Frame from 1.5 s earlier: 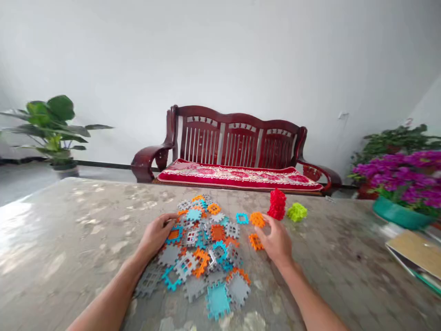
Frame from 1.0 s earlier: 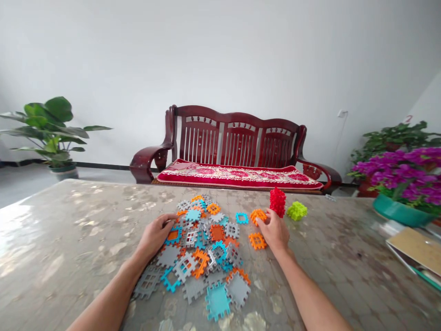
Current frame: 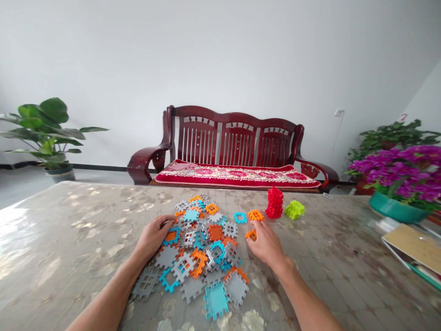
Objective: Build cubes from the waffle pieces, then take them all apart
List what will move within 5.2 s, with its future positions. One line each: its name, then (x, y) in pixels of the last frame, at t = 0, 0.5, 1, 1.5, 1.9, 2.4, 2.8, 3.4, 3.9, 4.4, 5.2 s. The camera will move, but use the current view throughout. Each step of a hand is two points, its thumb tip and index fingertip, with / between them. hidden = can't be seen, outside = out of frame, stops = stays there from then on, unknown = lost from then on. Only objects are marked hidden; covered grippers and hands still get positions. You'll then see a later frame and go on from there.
stack of orange waffle pieces: (255, 216) (255, 216) (255, 216) (255, 216) (255, 216) (263, 222) (296, 227) (300, 225) (265, 228) (254, 225) (255, 225)
orange lattice waffle piece: (251, 235) (249, 235) (257, 214) hidden hidden hidden hidden hidden hidden hidden hidden
right hand: (252, 238)/(250, 224) (251, 239)/(250, 225) (260, 217)/(264, 203) (253, 219)/(263, 205) (256, 219)/(264, 205) (264, 227)/(271, 213) (295, 231)/(306, 222) (299, 228)/(309, 219) (265, 234)/(271, 219) (254, 230)/(260, 215) (254, 230)/(262, 212)

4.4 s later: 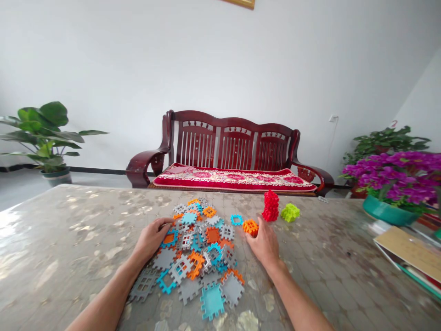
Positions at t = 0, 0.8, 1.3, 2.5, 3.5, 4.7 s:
left hand: (171, 225)/(174, 223) (172, 225)/(174, 223) (174, 224)/(174, 223) (251, 188)/(253, 189) unknown
right hand: (250, 232)/(257, 218) (251, 233)/(258, 215) (248, 234)/(258, 216) (288, 196)/(274, 192) (285, 196)/(269, 193) (285, 198)/(274, 198)

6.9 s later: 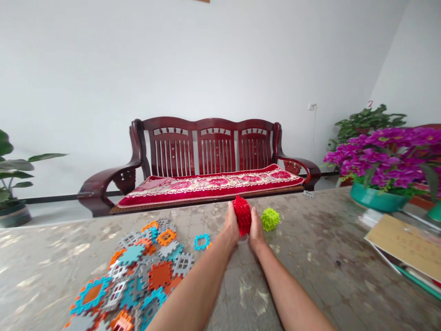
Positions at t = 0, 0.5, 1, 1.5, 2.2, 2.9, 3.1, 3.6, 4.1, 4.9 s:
orange window waffle piece: (167, 237) (167, 237) (167, 237) (167, 237) (167, 237) (167, 237) (167, 237) (165, 237) (173, 232) (220, 230)
left hand: (230, 203)/(243, 203) (230, 199)/(241, 196) (202, 195)/(209, 191) (63, 245)/(67, 236) (39, 290)/(52, 270) (46, 288)/(63, 270) (52, 288)/(69, 270) (60, 289)/(81, 271) (63, 287)/(82, 271) (67, 286)/(84, 272)
right hand: (253, 207)/(243, 202) (252, 207)/(244, 198) (259, 212)/(258, 201) (254, 244)/(257, 231) (217, 249)/(224, 228) (212, 245)/(204, 236) (207, 248)/(195, 247) (169, 241)/(175, 228) (170, 239)/(176, 226) (218, 234)/(227, 222)

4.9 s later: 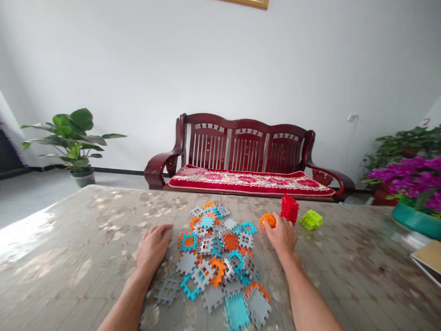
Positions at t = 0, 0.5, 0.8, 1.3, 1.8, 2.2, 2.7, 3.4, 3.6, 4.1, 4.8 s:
orange grid waffle piece: (210, 205) (210, 205) (210, 205) (210, 205) (207, 206) (217, 202) (245, 235) (242, 234) (242, 230) (270, 218) (268, 219)
right hand: (267, 222)/(273, 214) (265, 225)/(275, 213) (266, 225)/(277, 213) (230, 213)/(222, 205) (212, 207)/(204, 204) (220, 201)/(214, 200) (254, 239)/(244, 229) (244, 240)/(243, 224) (244, 237)/(244, 221) (269, 220)/(277, 210) (265, 224)/(277, 212)

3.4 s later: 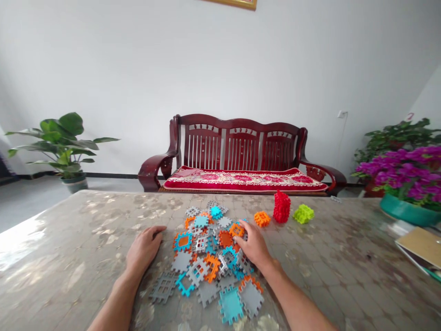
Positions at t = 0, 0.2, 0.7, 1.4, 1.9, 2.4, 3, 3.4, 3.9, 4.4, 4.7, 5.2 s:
orange grid waffle piece: (237, 231) (237, 228) (264, 214) (262, 216) hidden hidden hidden hidden hidden hidden hidden hidden
orange frame waffle piece: (212, 268) (212, 268) (212, 268) (212, 268) (212, 268) (212, 268) (212, 270) (214, 248) (248, 224) (244, 227) (251, 216) (262, 214)
right hand: (238, 237)/(238, 222) (239, 234)/(238, 218) (263, 216)/(270, 207) (259, 221)/(270, 208) (246, 231)/(240, 225) (235, 240)/(231, 234) (212, 280)/(205, 263) (218, 251)/(216, 253) (249, 224)/(248, 217) (244, 232)/(244, 221) (251, 224)/(254, 211) (263, 219)/(270, 206)

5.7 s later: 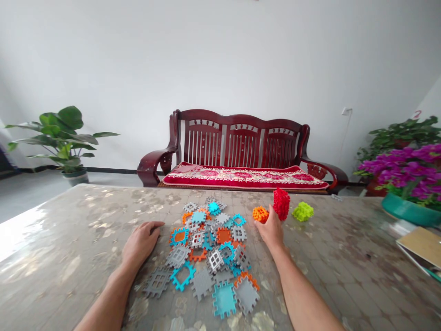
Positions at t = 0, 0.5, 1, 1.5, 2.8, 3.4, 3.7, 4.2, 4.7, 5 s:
orange open-center waffle piece: (187, 217) (187, 217) (187, 217) (187, 217) (185, 218) (186, 218) (191, 215) (225, 224) (229, 223) (236, 211)
left hand: (157, 229)/(162, 225) (157, 229)/(162, 225) (157, 229)/(163, 225) (168, 231)/(173, 223) (161, 231)/(169, 224) (156, 231)/(163, 225) stops
right hand: (257, 219)/(269, 204) (258, 218)/(270, 205) (255, 220)/(254, 209) (238, 223)/(233, 216) (186, 221)/(184, 218) (185, 223)/(183, 216) (192, 211)/(191, 211) (231, 224)/(230, 221) (233, 231)/(230, 218) (238, 220)/(238, 210)

